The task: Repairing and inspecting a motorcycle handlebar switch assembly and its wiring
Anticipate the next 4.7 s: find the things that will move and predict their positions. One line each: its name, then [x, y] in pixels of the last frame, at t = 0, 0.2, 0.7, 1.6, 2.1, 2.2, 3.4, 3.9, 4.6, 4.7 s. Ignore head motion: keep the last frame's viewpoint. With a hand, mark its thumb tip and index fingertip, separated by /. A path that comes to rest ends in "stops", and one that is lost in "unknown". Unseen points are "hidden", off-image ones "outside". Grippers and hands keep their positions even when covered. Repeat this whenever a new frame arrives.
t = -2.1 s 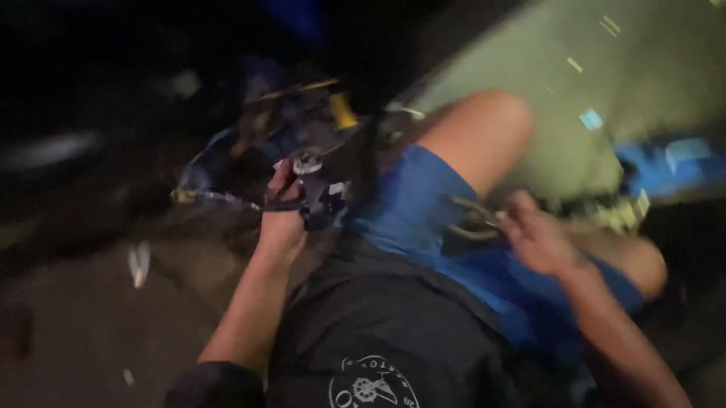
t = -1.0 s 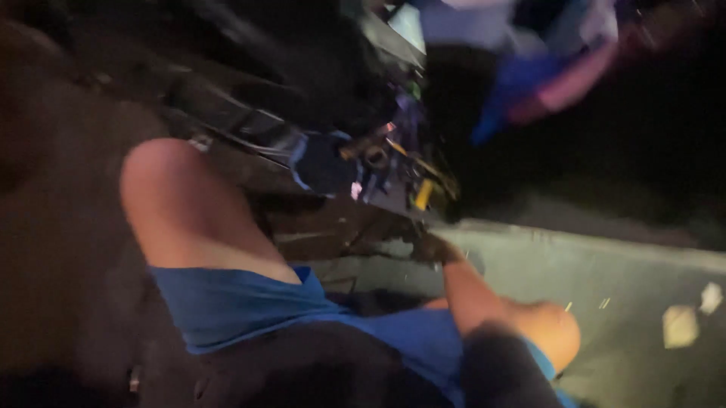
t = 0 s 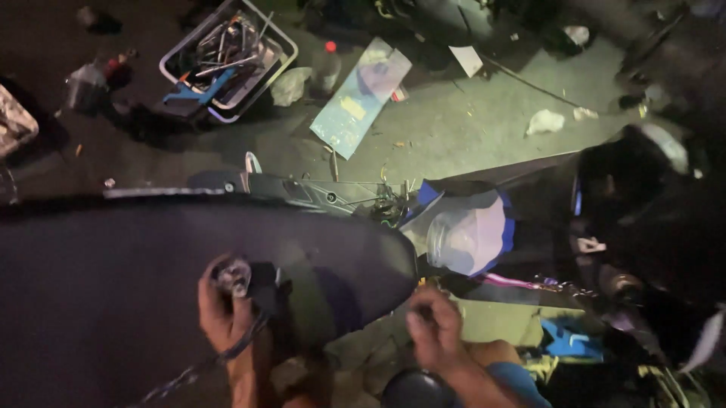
black handlebar switch assembly with wiring: [250, 283] [276, 192] [279, 135] [296, 98] [334, 117] [338, 120] [385, 163] [392, 163] [390, 150] [390, 150]
left hand: [243, 290]/[227, 260] [269, 191]/[256, 161] [272, 130]/[266, 114] [300, 103]/[292, 88] [328, 118]/[326, 106] [328, 117]/[333, 107] [384, 154]/[400, 139] stops
right hand: [412, 320]/[409, 310] [360, 297]/[364, 303] [475, 267]/[458, 258] [393, 229]/[394, 223] [392, 218]/[396, 220] [393, 220]/[398, 222] [426, 168]/[410, 153] [442, 142]/[423, 133] [403, 143]/[407, 119] [400, 141]/[403, 124]

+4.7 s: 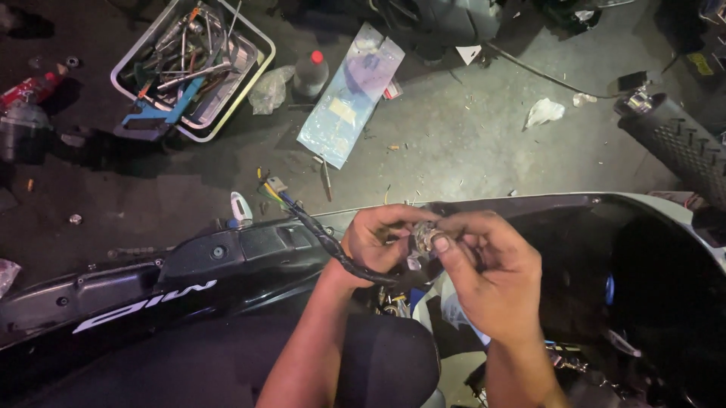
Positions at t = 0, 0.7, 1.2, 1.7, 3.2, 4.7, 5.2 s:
black handlebar switch assembly with wiring: [423, 249] [422, 253] [420, 261] [427, 266] [435, 254] [423, 267] [374, 262]
left hand: [415, 247]/[430, 223] [418, 249]/[431, 225] [416, 258]/[429, 231] [424, 262]/[434, 237] [419, 255]/[431, 227] [417, 264]/[424, 239] [364, 261]/[380, 229]
right hand: [440, 247]/[445, 227] [438, 262]/[443, 231] [439, 264]/[440, 239] [441, 244]/[451, 234] [487, 253]/[488, 241] [433, 274]/[435, 240] [443, 272]/[460, 232]

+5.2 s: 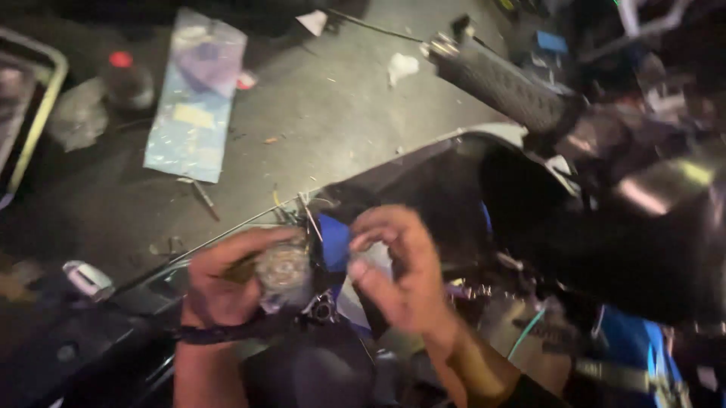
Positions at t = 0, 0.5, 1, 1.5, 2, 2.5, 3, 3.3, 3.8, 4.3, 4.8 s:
black handlebar switch assembly with wiring: [288, 275] [297, 241] [262, 253] [269, 261] [308, 246] [276, 257] [267, 275] [253, 279] [262, 266] [337, 284] [332, 310]
small black round switch lever cap: hidden hidden hidden hidden hidden hidden hidden hidden [352, 224] [376, 230] [364, 237]
left hand: [275, 280]/[288, 237] [305, 242]/[305, 193] [260, 263]/[276, 195] [277, 284]/[290, 206] [305, 238]/[310, 195] [270, 236]/[278, 202] [260, 269]/[268, 224] [241, 265]/[256, 233] [242, 262]/[258, 221] [323, 283]/[330, 240] [320, 313]/[331, 258]
right hand: [363, 265]/[369, 220] [553, 195]/[560, 165] [543, 213]/[553, 188] [601, 220]/[602, 200] [586, 228]/[570, 216] [552, 270]/[566, 281] [339, 236]/[333, 225] [334, 247]/[335, 227] [342, 230]/[353, 218] [359, 254]/[390, 212] [354, 263]/[380, 218]

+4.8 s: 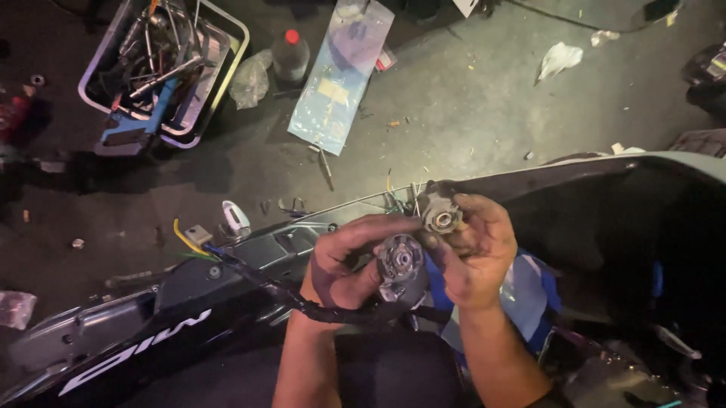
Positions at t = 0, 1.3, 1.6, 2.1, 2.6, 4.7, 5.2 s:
black handlebar switch assembly with wiring: [402, 270] [408, 279] [411, 280] [414, 287] [421, 293] [410, 296] [410, 292]
small black round switch lever cap: [442, 215] [418, 238] [421, 237] [426, 245] [435, 251] [421, 255] [427, 257]
left hand: [391, 268]/[408, 225] [407, 259]/[410, 233] [409, 261]/[413, 237] [409, 265]/[418, 240] [417, 270]/[424, 241] unknown
right hand: [428, 238]/[461, 199] [433, 276]/[439, 254] [440, 278]/[447, 256] [436, 285]/[450, 258] [442, 289]/[453, 263] [451, 296]/[434, 284] [453, 305]/[438, 235]

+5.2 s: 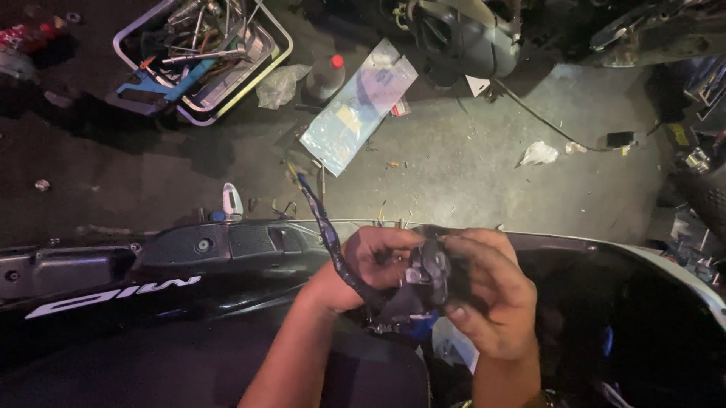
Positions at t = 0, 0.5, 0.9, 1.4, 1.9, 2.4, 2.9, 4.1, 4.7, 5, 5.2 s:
black handlebar switch assembly with wiring: [411, 290] [407, 292] [403, 299] [392, 306] [402, 275] [395, 261] [397, 266] [390, 307] [391, 335] [375, 353] [359, 355]
small black round switch lever cap: [436, 263] [430, 268] [425, 275] [426, 274] [423, 241] [422, 237] [433, 241] [437, 281] [415, 286] [385, 298] [376, 302]
right hand: [449, 309]/[449, 246] [434, 313]/[441, 258] [429, 325]/[431, 266] [446, 324]/[431, 266] [413, 274]/[422, 228] [391, 287]/[431, 229] [376, 309]/[432, 233] [370, 365]/[447, 283] [368, 395]/[430, 288] outside/[403, 297] outside/[397, 302]

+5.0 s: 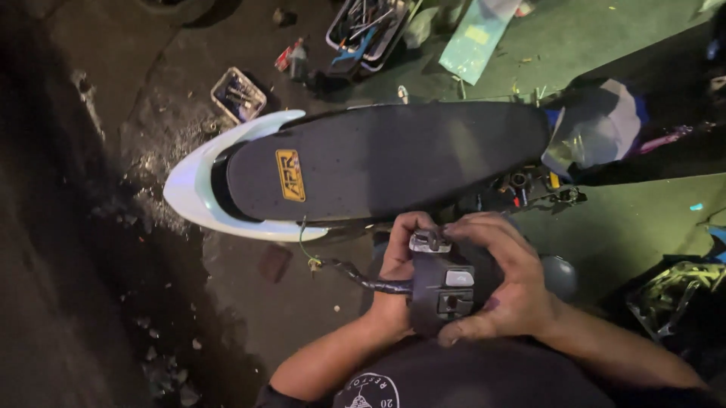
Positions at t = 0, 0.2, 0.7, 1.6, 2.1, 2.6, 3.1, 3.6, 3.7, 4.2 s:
black handlebar switch assembly with wiring: [442, 286] [432, 291] [413, 287] [418, 279] [417, 288] [421, 297] [426, 295] [442, 295] [448, 296] [470, 292]
small black round switch lever cap: [434, 238] [428, 244] [419, 273] [503, 243] [428, 275] [431, 283] [439, 279] [467, 281] [474, 283] [500, 283]
left hand: [431, 260]/[431, 230] [427, 263]/[426, 235] [400, 277]/[412, 249] [411, 267]/[405, 238] [411, 272]/[419, 248] [414, 281]/[428, 257] [424, 282]/[434, 257] [434, 281]/[445, 266] [441, 284]/[453, 266] [462, 282]/[469, 261]
right hand: [439, 339]/[452, 232] [427, 344]/[444, 238] [427, 305]/[433, 267] [535, 245]/[515, 243] [447, 290]/[431, 262] [452, 301]/[436, 269] [450, 292]/[442, 258] [473, 299]/[468, 268] [481, 302]/[474, 270] [504, 299]/[512, 270]

